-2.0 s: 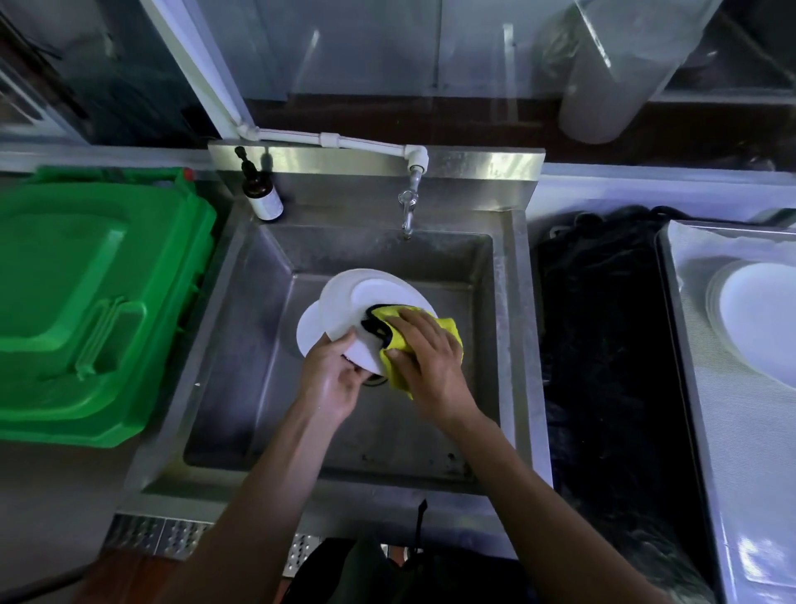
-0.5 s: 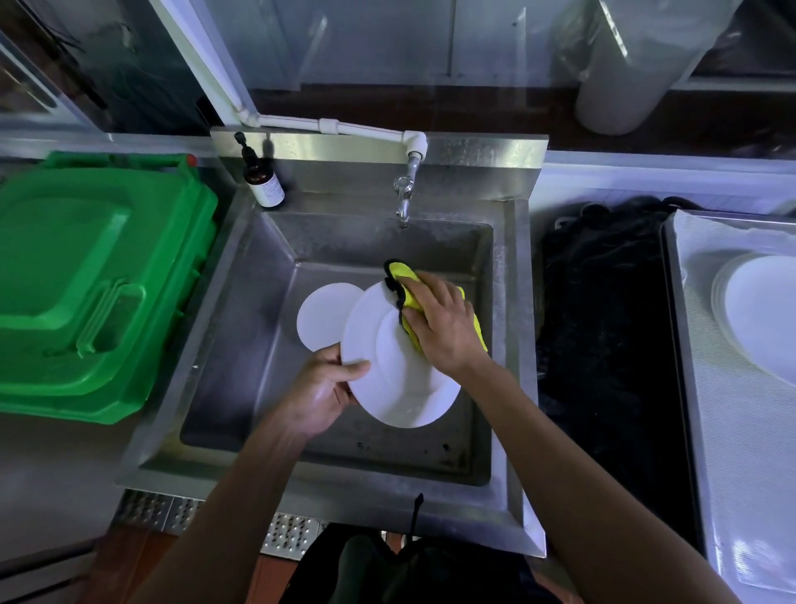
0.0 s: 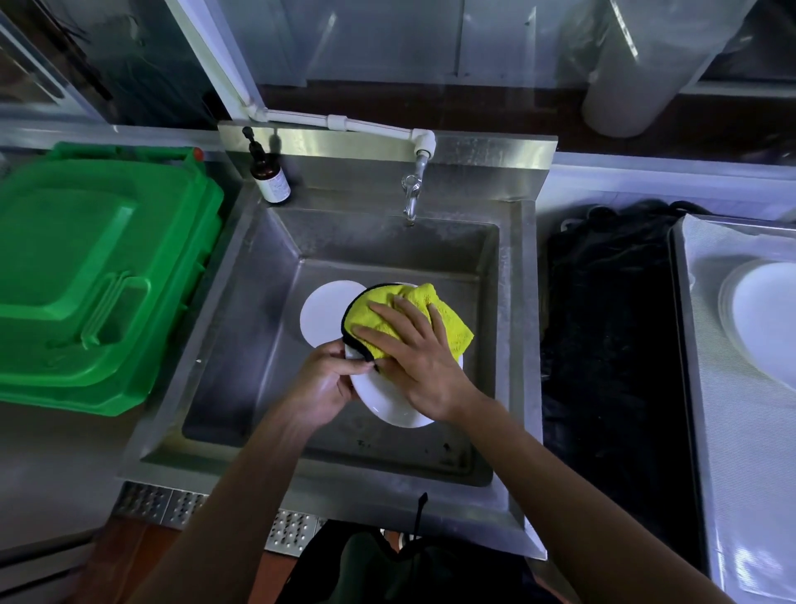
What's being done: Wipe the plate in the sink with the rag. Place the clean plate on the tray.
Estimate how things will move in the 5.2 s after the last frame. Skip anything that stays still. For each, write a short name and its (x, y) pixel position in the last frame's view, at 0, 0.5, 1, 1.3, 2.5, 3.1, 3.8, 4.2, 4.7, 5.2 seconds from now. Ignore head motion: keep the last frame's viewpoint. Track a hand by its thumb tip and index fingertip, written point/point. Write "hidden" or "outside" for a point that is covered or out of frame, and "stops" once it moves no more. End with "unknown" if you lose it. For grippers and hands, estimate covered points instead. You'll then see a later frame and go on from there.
yellow rag with black trim: (404, 319) (424, 307) (415, 322) (406, 339) (440, 308) (431, 311) (479, 311) (596, 366) outside outside
white plate: (400, 361) (399, 359) (383, 332) (376, 316) (402, 343) (406, 358) (435, 286) (534, 283) (748, 311) outside
left hand: (374, 365)/(384, 346) (375, 365)/(384, 341) (368, 351)/(371, 330) (357, 333)/(364, 318) (365, 362)/(375, 338) (389, 361)/(395, 343) (416, 303)/(421, 308) (491, 297)/(500, 303) (695, 328)/(764, 337) outside
right hand: (381, 354)/(359, 324) (402, 323)/(390, 289) (398, 348)/(390, 317) (382, 360)/(374, 328) (445, 312)/(438, 278) (416, 323)/(395, 291) (494, 324)/(476, 278) (612, 374)/(603, 324) outside outside

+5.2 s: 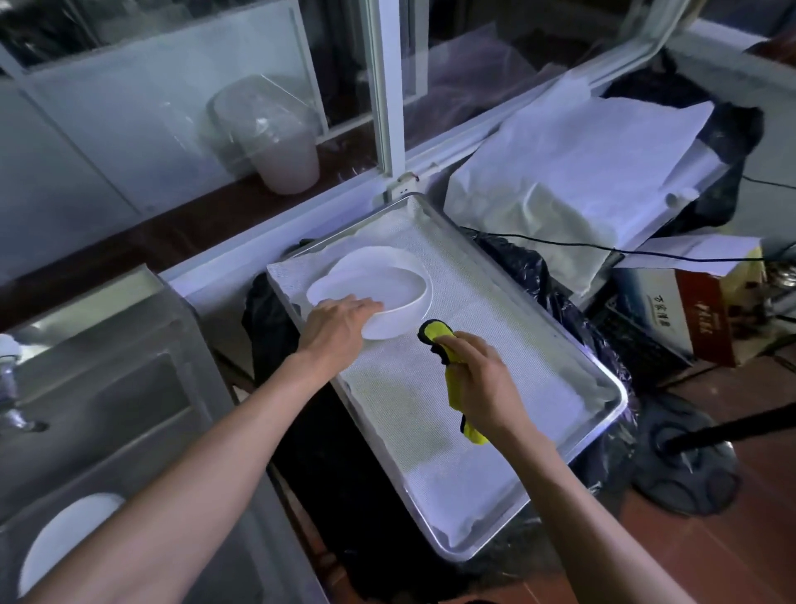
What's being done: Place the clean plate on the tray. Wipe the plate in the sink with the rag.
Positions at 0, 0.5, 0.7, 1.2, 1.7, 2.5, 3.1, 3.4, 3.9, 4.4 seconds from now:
yellow rag with black trim: (451, 371) (453, 371) (451, 376) (400, 378) (179, 505) (41, 601) (56, 556) (50, 557) (67, 555) (76, 558)
white plate: (67, 539) (67, 539) (67, 539) (67, 539) (67, 539) (67, 539) (67, 539) (67, 539) (70, 555) (64, 560)
left hand: (346, 322)/(379, 299) (367, 339)/(393, 303) (369, 345)/(393, 309) (330, 383)/(334, 385) (119, 573)/(125, 572) outside outside outside (47, 594)/outside outside
right hand: (462, 365)/(442, 340) (458, 363)/(439, 343) (458, 369)/(439, 347) (411, 373)/(383, 351) (189, 491)/(155, 475) (46, 585)/(8, 587) (56, 545)/(32, 547) (50, 545)/(34, 546) (73, 543)/(51, 542) (81, 548)/(60, 545)

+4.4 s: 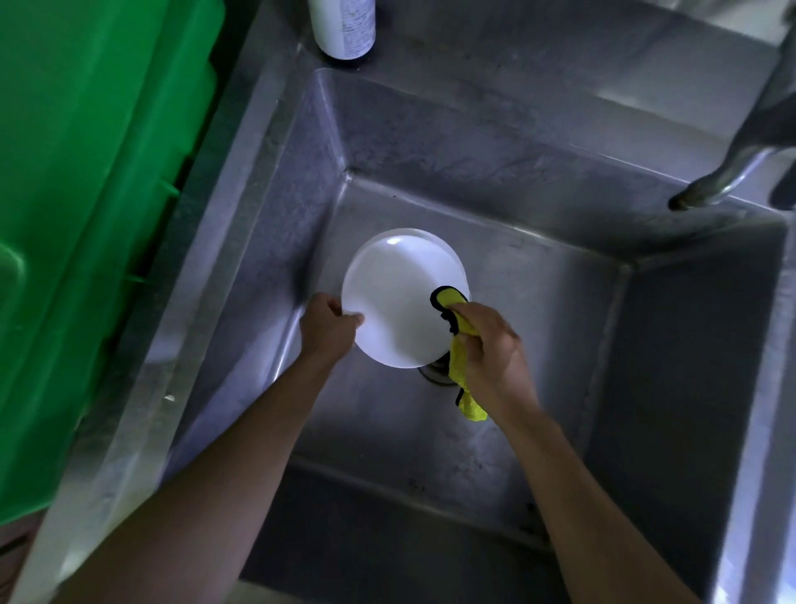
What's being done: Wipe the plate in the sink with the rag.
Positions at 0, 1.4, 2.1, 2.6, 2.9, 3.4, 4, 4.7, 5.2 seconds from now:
yellow rag with black trim: (459, 346) (566, 374) (708, 401) outside outside outside (792, 548) outside outside
white plate: (405, 298) (561, 390) (679, 515) (764, 531) (740, 495) (767, 529) outside (739, 588) (715, 523)
left hand: (360, 317)/(345, 312) (473, 427)/(511, 373) (589, 549)/(616, 465) outside/(698, 531) outside/(655, 485) outside/(684, 531) outside/(674, 574) outside/(618, 547) outside/(610, 572)
right hand: (473, 343)/(450, 309) (534, 425)/(548, 351) (650, 465)/(661, 359) (762, 524)/outside outside/(769, 491) outside/(746, 551) outside/(719, 481) (765, 542)/(784, 417) outside/(673, 556)

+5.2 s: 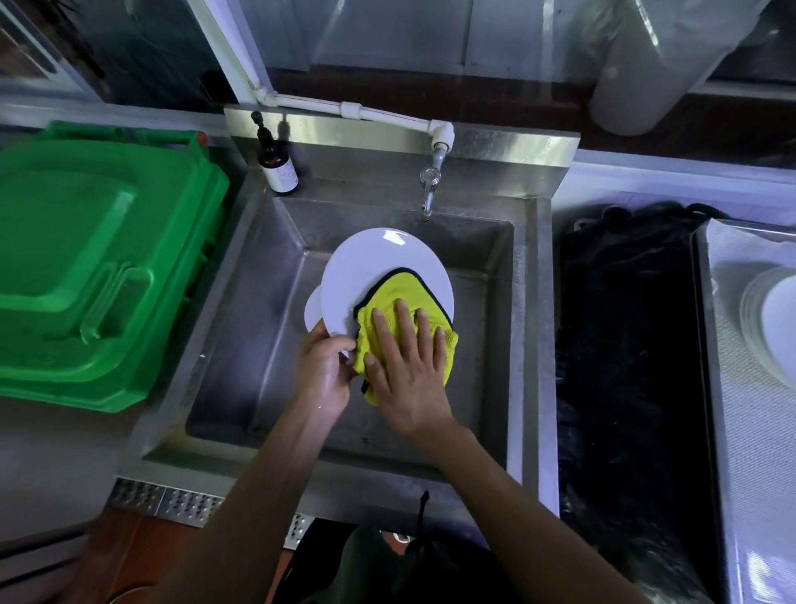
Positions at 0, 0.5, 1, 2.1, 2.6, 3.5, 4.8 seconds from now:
yellow rag with black trim: (403, 324) (441, 302) (451, 306) (464, 300) (438, 317) (402, 327) (436, 286)
white plate: (387, 296) (388, 310) (399, 339) (410, 309) (404, 320) (389, 309) (421, 336)
left hand: (355, 353)/(359, 321) (358, 352)/(361, 321) (354, 350)/(373, 325) (359, 305)/(379, 327) (380, 314)/(381, 310) (371, 313)/(379, 298) (399, 351)/(408, 327)
right hand: (373, 355)/(380, 313) (432, 318)/(457, 278) (440, 303)/(442, 265) (476, 320)/(470, 293) (453, 338)/(441, 318) (399, 340)/(401, 305) (437, 294)/(439, 261)

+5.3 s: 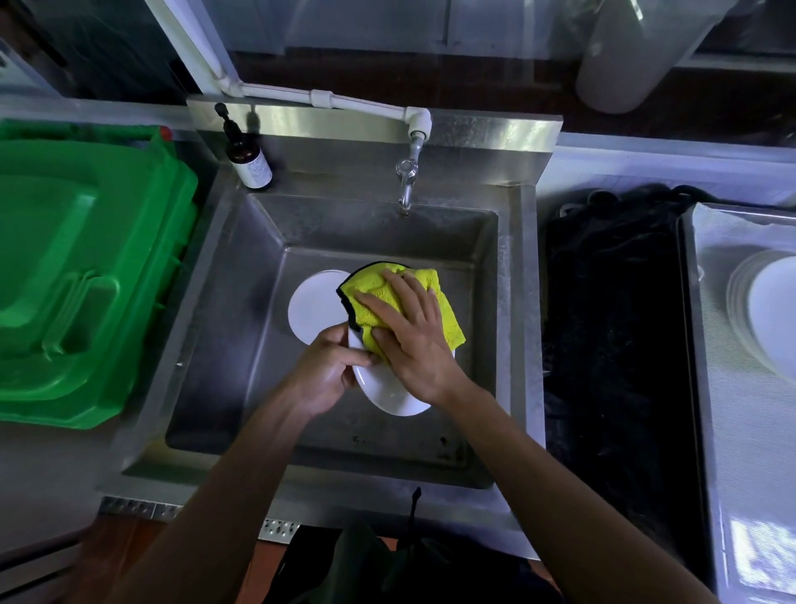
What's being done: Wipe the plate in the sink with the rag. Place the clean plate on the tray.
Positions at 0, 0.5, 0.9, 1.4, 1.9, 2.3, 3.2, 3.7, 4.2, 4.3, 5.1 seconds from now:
yellow rag with black trim: (398, 305) (410, 293) (412, 290) (391, 310) (395, 285) (398, 272) (396, 283) (522, 321) (782, 386) outside outside
white plate: (398, 347) (391, 342) (382, 313) (365, 295) (353, 291) (364, 314) (378, 296) (457, 261) (644, 271) (684, 274) outside
left hand: (378, 363)/(387, 338) (376, 356)/(383, 327) (375, 340)/(375, 306) (354, 323)/(355, 290) (320, 322)/(331, 291) (313, 339)/(329, 310) (353, 305)/(361, 296) (414, 293)/(453, 275) (619, 318)/(688, 308) (666, 318)/(740, 310) outside
right hand: (381, 324)/(365, 292) (394, 295)/(389, 267) (403, 303)/(408, 270) (371, 334)/(372, 295) (384, 311)/(397, 273) (398, 284)/(405, 246) (400, 306)/(402, 270) (530, 331)/(535, 296) (785, 407)/outside outside outside

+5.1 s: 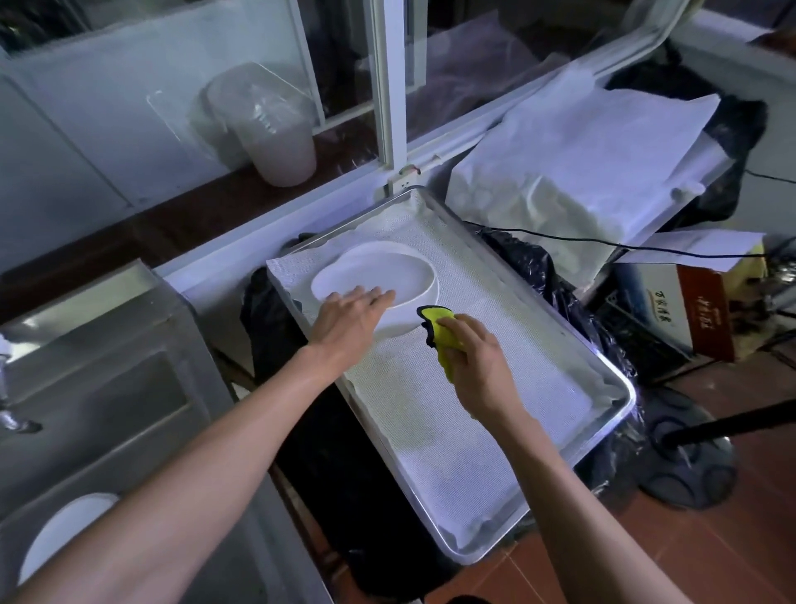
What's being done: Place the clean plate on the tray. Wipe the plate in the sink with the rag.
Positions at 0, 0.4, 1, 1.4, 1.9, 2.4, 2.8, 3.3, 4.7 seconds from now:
yellow rag with black trim: (440, 336) (443, 343) (444, 354) (425, 361) (276, 407) (18, 575) outside (49, 556) (70, 564)
white plate: (66, 536) (66, 536) (66, 536) (66, 536) (66, 536) (66, 536) (66, 536) (66, 536) (49, 580)
left hand: (356, 317)/(387, 287) (364, 333)/(394, 298) (371, 337)/(396, 304) (360, 342)/(367, 341) (222, 453)/(228, 443) outside outside outside outside
right hand: (446, 345)/(439, 322) (449, 351)/(443, 330) (447, 359)/(441, 340) (430, 368)/(422, 345) (280, 414)/(265, 390) (31, 576)/(6, 559) (11, 601)/outside (62, 554)/(38, 552) (81, 559)/(58, 559)

